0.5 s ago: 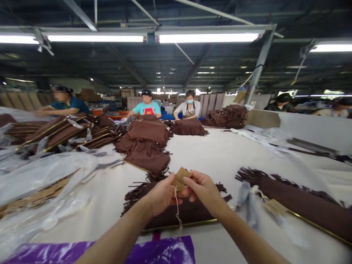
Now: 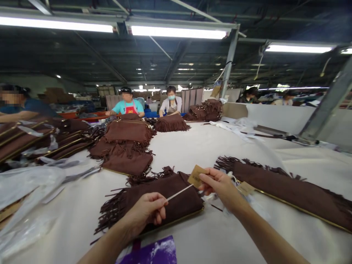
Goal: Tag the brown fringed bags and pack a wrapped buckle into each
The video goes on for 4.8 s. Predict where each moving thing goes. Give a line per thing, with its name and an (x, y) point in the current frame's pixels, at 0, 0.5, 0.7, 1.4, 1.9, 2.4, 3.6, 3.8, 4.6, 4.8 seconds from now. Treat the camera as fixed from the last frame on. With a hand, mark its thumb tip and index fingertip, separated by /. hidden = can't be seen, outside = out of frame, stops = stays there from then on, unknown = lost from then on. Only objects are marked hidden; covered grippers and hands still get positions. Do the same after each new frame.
brown cardboard hang tag with string: (197, 177) (214, 230) hidden hidden hidden (227, 243) (197, 225) (199, 228) stops
brown fringed bag: (154, 199) (154, 199) (154, 199) (154, 198) (152, 202) (147, 204) stops
left hand: (168, 200)/(166, 206) (198, 224)/(200, 230) (209, 226)/(213, 234) (198, 207)/(198, 211) (200, 189)/(200, 206) (188, 205)/(187, 209) (184, 208)/(187, 212) (181, 211)/(186, 214) (183, 204)/(188, 211) (182, 204)/(186, 210)
right hand: (199, 175)/(199, 179) (221, 224)/(210, 200) (210, 239)/(197, 231) (219, 186)/(215, 188) (197, 236)/(188, 220) (217, 220)/(219, 229) (190, 203)/(202, 216) (190, 202)/(201, 217) (188, 203)/(199, 216) (188, 203)/(189, 202)

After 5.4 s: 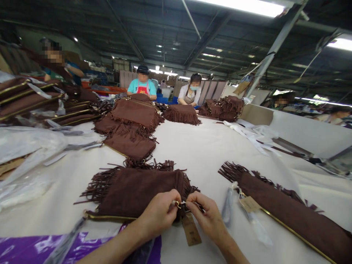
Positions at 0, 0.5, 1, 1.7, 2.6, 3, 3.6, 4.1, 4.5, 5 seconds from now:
brown cardboard hang tag with string: (191, 232) (191, 230) (191, 231) (190, 227) (192, 233) (193, 233) (194, 234) (196, 228) (199, 225) (197, 217)
left hand: (173, 210)/(179, 209) (172, 208)/(178, 207) (172, 207)/(179, 204) (170, 207)/(177, 202) (170, 214)/(176, 215) (180, 215)/(181, 221) (171, 196)/(174, 201) (176, 199)/(177, 199) (187, 199)/(182, 203) (181, 200)/(179, 200)
right hand: (188, 201)/(190, 211) (188, 203)/(188, 210) (186, 202)/(187, 210) (185, 199)/(183, 207) (188, 214)/(189, 224) (189, 214)/(190, 224) (187, 206)/(183, 204) (181, 195)/(180, 198) (181, 193)/(179, 195) (184, 190)/(182, 186)

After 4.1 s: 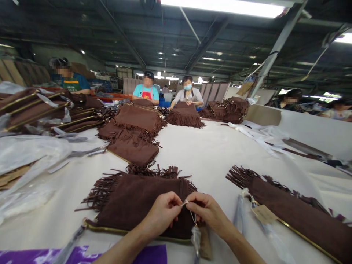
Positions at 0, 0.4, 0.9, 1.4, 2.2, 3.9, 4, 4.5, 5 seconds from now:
brown cardboard hang tag with string: (205, 243) (205, 238) (203, 229) (216, 235) (185, 210) hidden hidden hidden hidden
left hand: (181, 209)/(182, 209) (194, 209)/(188, 214) (187, 210)/(185, 210) (179, 204)/(178, 200) (186, 207)/(195, 207) (22, 226)/(32, 204) (22, 225)/(32, 203) (27, 222)/(35, 202) (29, 220)/(34, 193)
right hand: (187, 205)/(186, 208) (186, 203)/(185, 205) (190, 198)/(188, 194) (209, 221)/(205, 215) (193, 207)/(190, 211) (80, 212)/(82, 221) (67, 207)/(66, 215) (49, 196)/(64, 197) (34, 199)/(52, 200)

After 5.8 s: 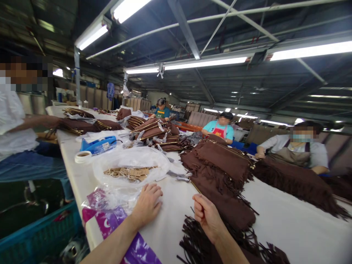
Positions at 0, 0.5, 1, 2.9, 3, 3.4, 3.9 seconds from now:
brown fringed bag: (234, 248) (234, 248) (234, 248) outside outside outside outside
left hand: (157, 202)/(163, 199) (212, 233)/(216, 248) outside outside outside outside outside
right hand: (193, 195)/(196, 201) (225, 258)/outside outside outside outside outside outside

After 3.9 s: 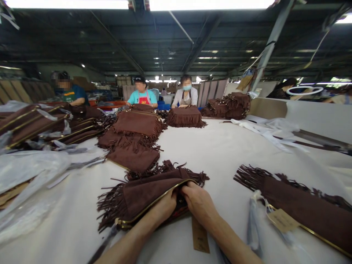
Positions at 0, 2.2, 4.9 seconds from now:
right hand: (186, 192)/(182, 196) (185, 201)/(183, 205) unknown

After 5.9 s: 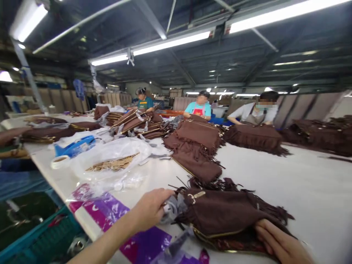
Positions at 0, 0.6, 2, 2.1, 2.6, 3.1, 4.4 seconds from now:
brown fringed bag: (228, 217) (222, 213) (223, 215) (222, 215) (221, 217) (223, 215) (217, 213)
plastic-wrapped coiled strap with buckle: (173, 208) (205, 187) (243, 208) stops
left hand: (159, 206)/(174, 195) (193, 182)/(192, 186) (255, 202)/(255, 206) (248, 197)/(250, 202) (250, 208)/(252, 202) (287, 222)/(297, 227) (267, 217)/(276, 214)
right hand: (259, 228)/(260, 238) (258, 222)/(265, 236) (262, 226)/(269, 237) (261, 226)/(268, 236) (260, 227)/(265, 236) (308, 218)/(300, 223) (289, 219)/(277, 219)

